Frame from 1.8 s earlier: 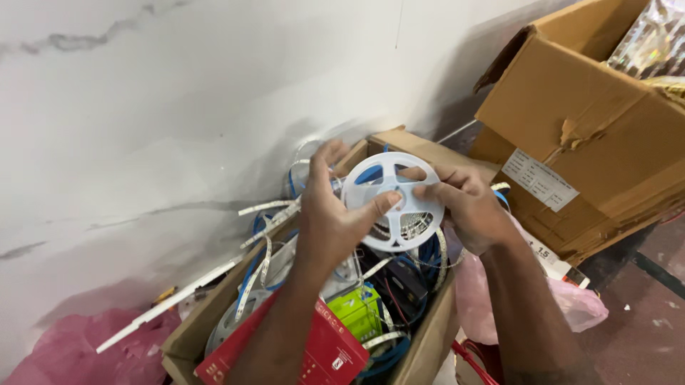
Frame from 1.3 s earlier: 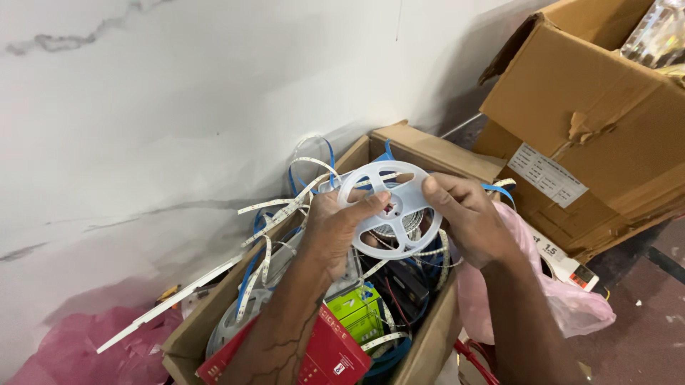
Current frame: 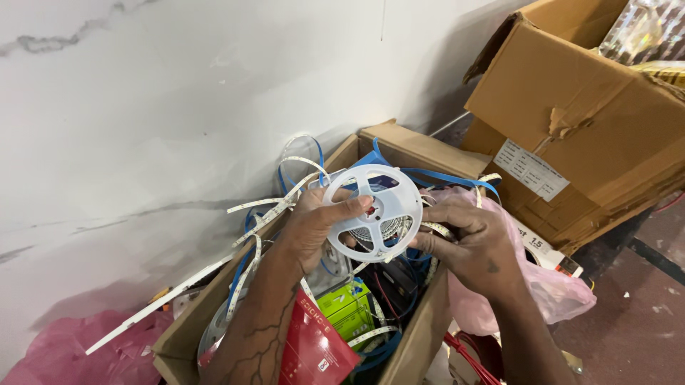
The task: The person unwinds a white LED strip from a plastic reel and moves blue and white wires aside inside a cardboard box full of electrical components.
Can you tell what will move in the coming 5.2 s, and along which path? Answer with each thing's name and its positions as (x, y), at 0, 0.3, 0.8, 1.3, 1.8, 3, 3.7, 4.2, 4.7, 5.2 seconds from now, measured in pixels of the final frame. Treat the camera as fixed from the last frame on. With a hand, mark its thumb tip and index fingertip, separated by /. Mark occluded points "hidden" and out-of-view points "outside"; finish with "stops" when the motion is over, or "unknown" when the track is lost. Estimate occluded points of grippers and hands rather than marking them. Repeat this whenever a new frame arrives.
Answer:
translucent white plastic reel: (372, 212) (373, 204) (361, 186) (363, 183) (380, 223) (358, 168) (381, 221) (348, 180) (368, 210) (312, 170)
white LED strip with blue backing: (430, 228) (428, 220) (398, 218) (399, 208) (433, 248) (398, 216) (431, 256) (399, 216) (420, 250) (379, 172)
left hand: (365, 202)/(368, 194) (367, 194)/(371, 193) (352, 180)/(354, 174) (360, 183)/(357, 173) (368, 193)/(372, 188) (325, 178)/(339, 155) (374, 195)/(378, 191) (325, 180)/(329, 173) (363, 191)/(363, 186) (282, 164)/(294, 155)
right hand: (408, 244)/(412, 216) (413, 219)/(419, 209) (401, 210)/(403, 191) (403, 199)/(398, 190) (406, 200)/(400, 208) (392, 192)/(395, 177) (403, 193)/(396, 191) (370, 221)/(378, 193) (417, 206)/(408, 195) (384, 188)/(384, 179)

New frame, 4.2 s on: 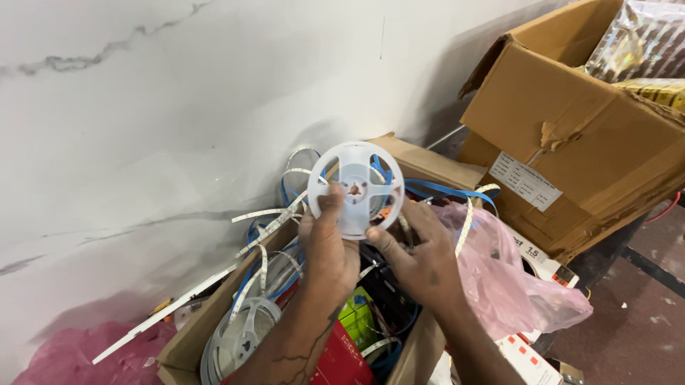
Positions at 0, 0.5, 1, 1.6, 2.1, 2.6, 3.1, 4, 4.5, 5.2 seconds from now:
translucent white plastic reel: (355, 190) (374, 219) (322, 180) (314, 183) (306, 184) (307, 188) (343, 195) (380, 230) (346, 180) (327, 192)
white LED strip with blue backing: (405, 225) (425, 258) (386, 183) (404, 122) (439, 105) (482, 139) (409, 234) (433, 257) (415, 202) (400, 207)
left hand: (334, 190)/(336, 183) (371, 200)/(369, 196) (295, 174)/(305, 166) (286, 175)/(302, 162) (270, 178)/(295, 161) (280, 176)/(300, 165) (329, 180)/(332, 175) (365, 197)/(374, 209) (317, 179)/(327, 176) (304, 175)/(311, 175)
right hand: (377, 229)/(384, 202) (422, 216)/(413, 205) (390, 198)/(390, 190) (438, 123)/(443, 121) (478, 97)/(480, 94) (487, 101)/(472, 93) (374, 204)/(366, 160) (409, 198)/(399, 201) (367, 207)/(374, 182) (352, 235)/(357, 211)

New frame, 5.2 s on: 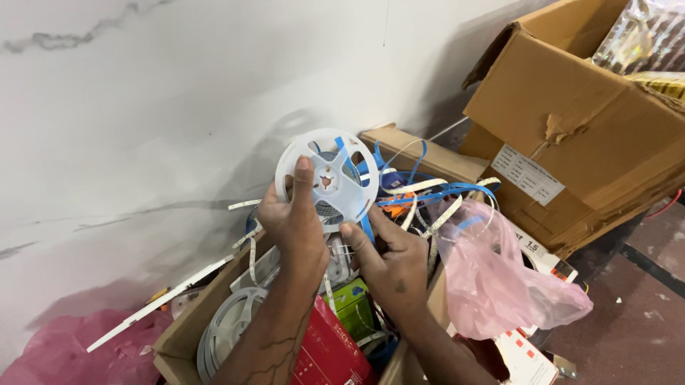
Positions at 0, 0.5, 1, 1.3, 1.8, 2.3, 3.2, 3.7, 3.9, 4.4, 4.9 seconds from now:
translucent white plastic reel: (326, 181) (379, 219) (354, 170) (390, 216) (348, 179) (383, 192) (374, 159) (358, 173) (349, 174) (366, 157) (385, 216)
white LED strip with blue backing: (401, 198) (429, 231) (407, 208) (433, 247) (407, 210) (435, 234) (418, 203) (410, 211) (399, 211) (454, 278) (438, 236)
left hand: (304, 163)/(310, 163) (371, 195)/(374, 194) (340, 176)/(336, 167) (361, 177)/(373, 179) (319, 165)/(328, 167) (373, 188)/(374, 180) (379, 186)/(372, 161) (344, 168)/(350, 165) (338, 178)/(341, 163) (338, 166)/(358, 150) (369, 184)/(376, 184)
right hand: (351, 225)/(357, 201) (428, 200)/(416, 189) (368, 231)/(379, 204) (423, 185)/(412, 182) (378, 224)/(380, 212) (428, 180)/(414, 173) (420, 185)/(415, 183) (407, 208)/(400, 188) (382, 218)/(383, 201) (389, 207)/(375, 206) (414, 193)/(415, 195)

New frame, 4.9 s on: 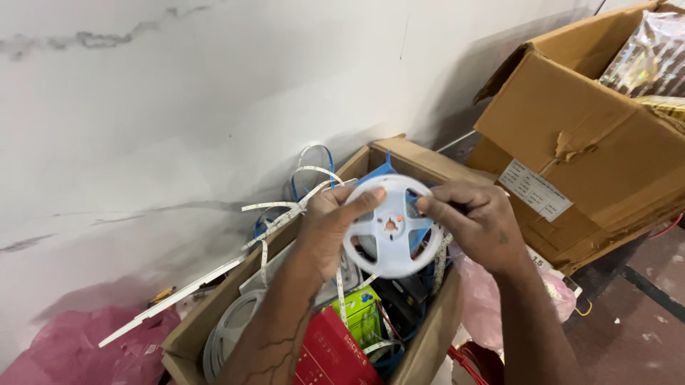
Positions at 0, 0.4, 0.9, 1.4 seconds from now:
translucent white plastic reel: (391, 226) (348, 193) (381, 193) (348, 178)
white LED strip with blue backing: (441, 246) (415, 238) (426, 213) (374, 186)
left hand: (376, 195)/(382, 195) (314, 182)/(327, 178) (386, 202)/(384, 191) (342, 183)/(344, 173)
right hand: (418, 205)/(419, 207) (392, 239)/(391, 221) (434, 203)/(427, 180) (369, 268)/(367, 246)

